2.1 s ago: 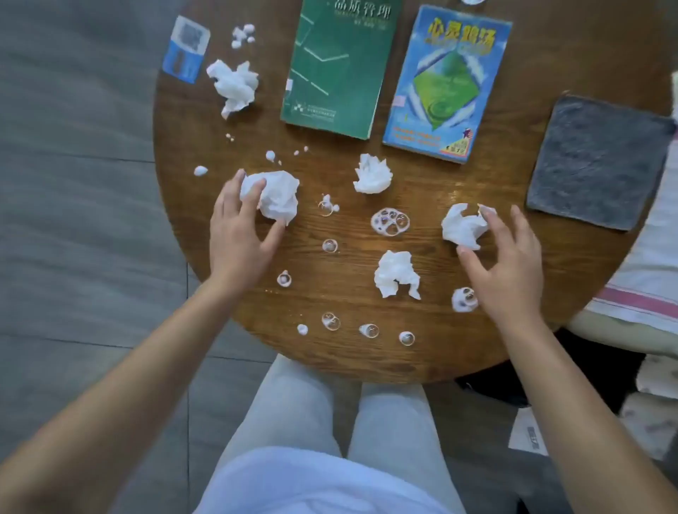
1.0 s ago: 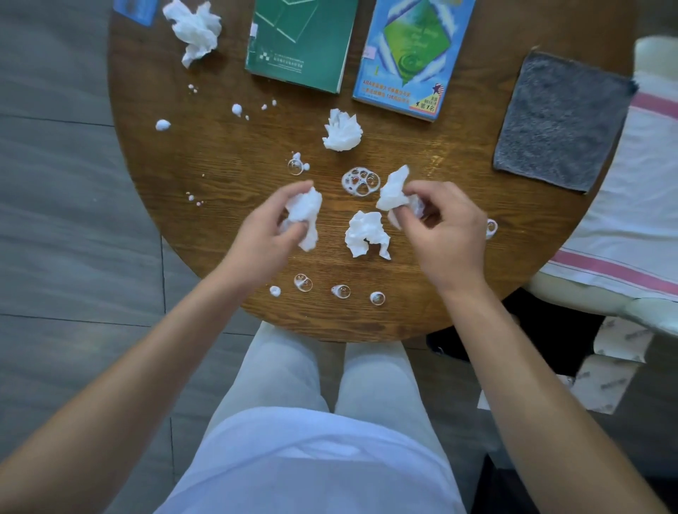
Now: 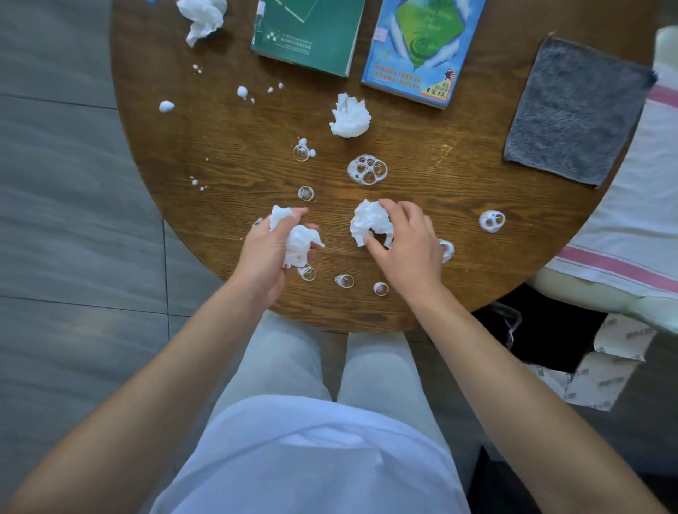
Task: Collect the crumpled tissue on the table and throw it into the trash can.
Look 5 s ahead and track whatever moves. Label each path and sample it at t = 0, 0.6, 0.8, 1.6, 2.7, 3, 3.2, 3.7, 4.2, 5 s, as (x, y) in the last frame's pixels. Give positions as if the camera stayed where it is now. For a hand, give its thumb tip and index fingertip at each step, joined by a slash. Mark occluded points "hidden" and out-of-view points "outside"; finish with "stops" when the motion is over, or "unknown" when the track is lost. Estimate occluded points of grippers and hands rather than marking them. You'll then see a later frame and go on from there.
crumpled white tissue: (296, 237) (296, 230) (297, 218) (293, 208) (230, 190) (205, 168) (222, 196) (191, 280) (84, 138) (4, 27)
crumpled white tissue: (371, 221) (364, 211) (336, 194) hidden hidden hidden hidden hidden hidden hidden
crumpled white tissue: (350, 117) (350, 117) (350, 117) (350, 117) (279, 148) (234, 157) (254, 176) hidden hidden hidden
left hand: (306, 214)/(309, 214) (300, 207)/(304, 206) (296, 197)/(305, 190) (296, 183)/(305, 190) (221, 151)/(238, 159) (186, 120)/(211, 103) (217, 164)/(252, 140) (209, 269)/(231, 246) (77, 108)/(115, 109) outside/(41, 12)
right hand: (369, 236)/(383, 203) (380, 213)/(371, 201) (351, 200)/(348, 193) (316, 210)/(304, 198) (283, 148)/(284, 133) (247, 167)/(242, 155) (262, 197)/(252, 183) (378, 265)/(370, 243) (271, 136)/(282, 96) (209, 31)/(205, 1)

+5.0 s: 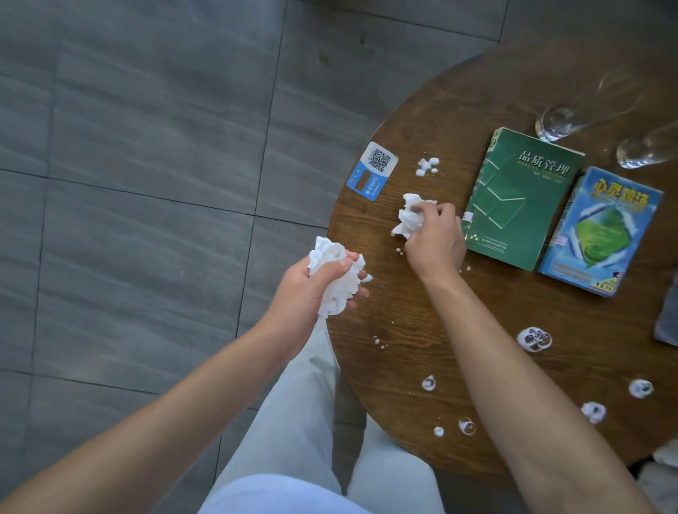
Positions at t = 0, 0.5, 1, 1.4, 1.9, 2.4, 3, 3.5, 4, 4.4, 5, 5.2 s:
crumpled white tissue: (336, 276) (370, 270) (533, 382) (613, 513) outside outside outside outside outside outside (539, 441) (523, 427)
crumpled white tissue: (412, 216) (458, 285) hidden hidden hidden hidden hidden hidden hidden hidden hidden hidden
left hand: (352, 262)/(357, 259) (429, 281)/(425, 266) outside outside unknown
right hand: (422, 231)/(418, 206) (465, 309)/(474, 291) outside/(665, 506) outside unknown

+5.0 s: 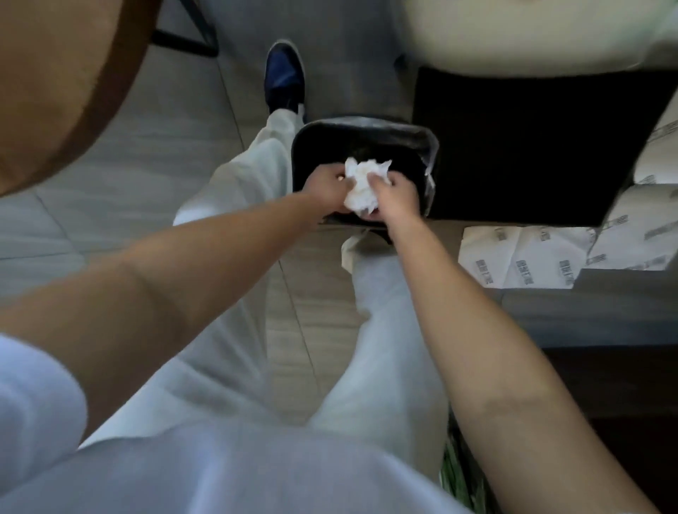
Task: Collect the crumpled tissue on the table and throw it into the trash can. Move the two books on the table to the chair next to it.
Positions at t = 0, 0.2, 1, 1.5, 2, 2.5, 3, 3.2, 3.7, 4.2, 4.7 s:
crumpled white tissue: (364, 184) (363, 178) (360, 156) (366, 156) stops
left hand: (350, 183)/(355, 180) (349, 176)/(351, 174) (346, 159)/(336, 157) (349, 165)/(350, 167) (267, 192)/outside unknown
right hand: (370, 180)/(369, 178) (365, 172)/(367, 171) (369, 157)/(375, 155) (392, 168)/(391, 166) (531, 329)/outside unknown

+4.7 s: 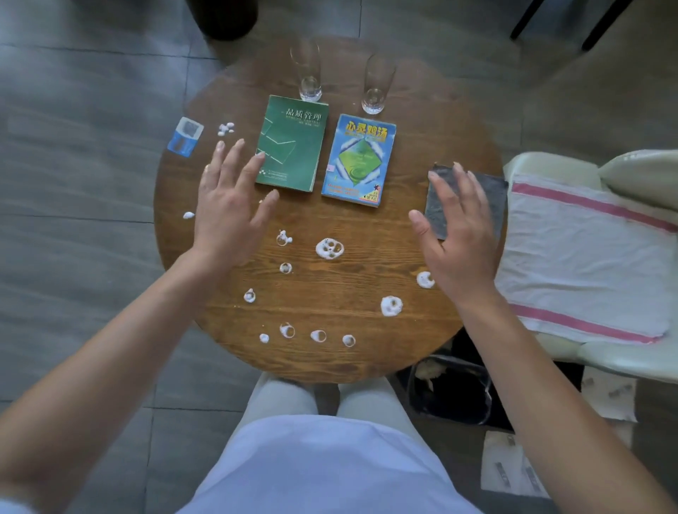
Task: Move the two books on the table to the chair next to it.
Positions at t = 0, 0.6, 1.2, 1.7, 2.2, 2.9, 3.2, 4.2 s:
blue book: (359, 160) (359, 160) (359, 160) (358, 158) (359, 157) (354, 150) (353, 152) (379, 170)
left hand: (272, 189)/(257, 152) (266, 152)/(261, 127) (275, 143)/(263, 114) (277, 139)/(259, 123) (281, 135)/(272, 131) (280, 140)/(271, 135) (278, 142)/(270, 137) (269, 165)/(249, 125)
right hand: (418, 208)/(436, 174) (381, 181)/(400, 158) (371, 167)/(401, 148) (354, 182)/(388, 168) (355, 176)/(378, 180) (363, 161)/(373, 165) (359, 159)/(371, 165) (397, 181)/(412, 163)

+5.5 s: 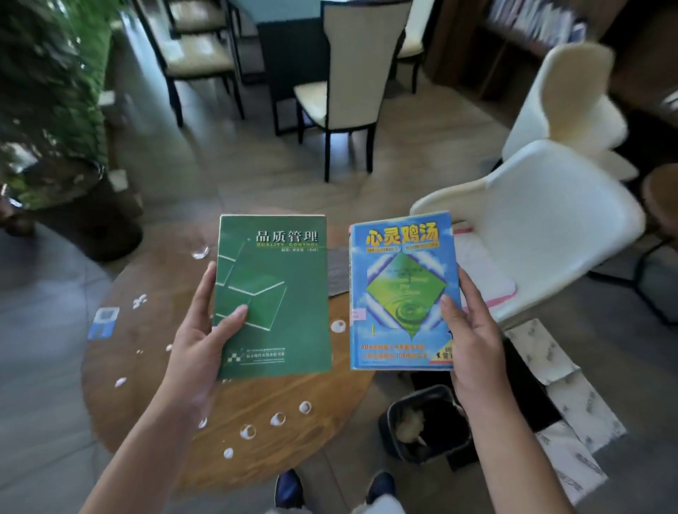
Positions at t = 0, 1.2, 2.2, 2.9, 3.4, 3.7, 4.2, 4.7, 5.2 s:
green book: (272, 296) (448, 290) (563, 267) (509, 250) (454, 237) (451, 236) (454, 242) (445, 245) (444, 244)
blue book: (405, 293) (582, 337) outside (596, 288) (495, 265) (487, 267) (475, 269) (471, 279) (471, 281)
left hand: (245, 314)/(215, 264) (442, 290)/(436, 263) (570, 268)/(561, 240) (509, 236)/(503, 219) (454, 227)/(454, 215) (450, 228)/(451, 217) (447, 233)/(455, 222) (434, 240)/(438, 234) (444, 243)/(446, 235)
right hand: (442, 297)/(450, 266) (626, 350)/(645, 323) outside (621, 296)/(635, 290) (506, 264)/(513, 262) (493, 269)/(503, 265) (475, 277)/(492, 272) (469, 292)/(480, 286) (482, 286)/(487, 280)

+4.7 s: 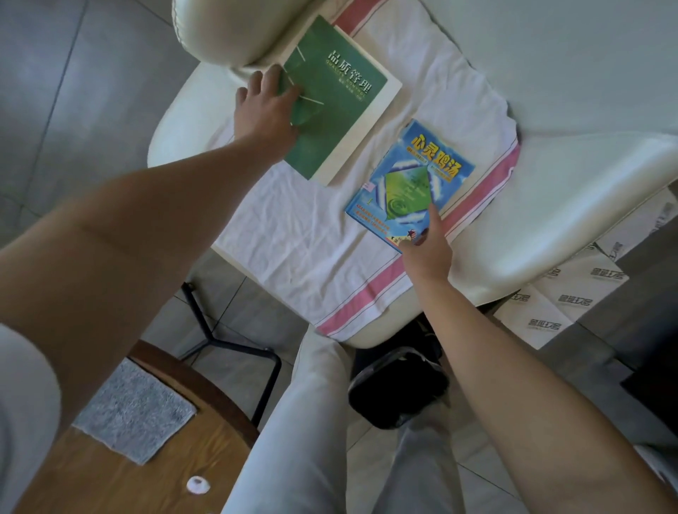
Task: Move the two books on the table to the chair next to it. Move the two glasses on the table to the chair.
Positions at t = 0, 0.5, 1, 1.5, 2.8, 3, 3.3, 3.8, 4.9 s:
left hand: (293, 129)/(296, 91) (310, 158)/(307, 117) (363, 297)/(355, 240) unknown
right hand: (407, 243)/(432, 203) (424, 267)/(436, 235) (576, 416)/(585, 369) outside unknown

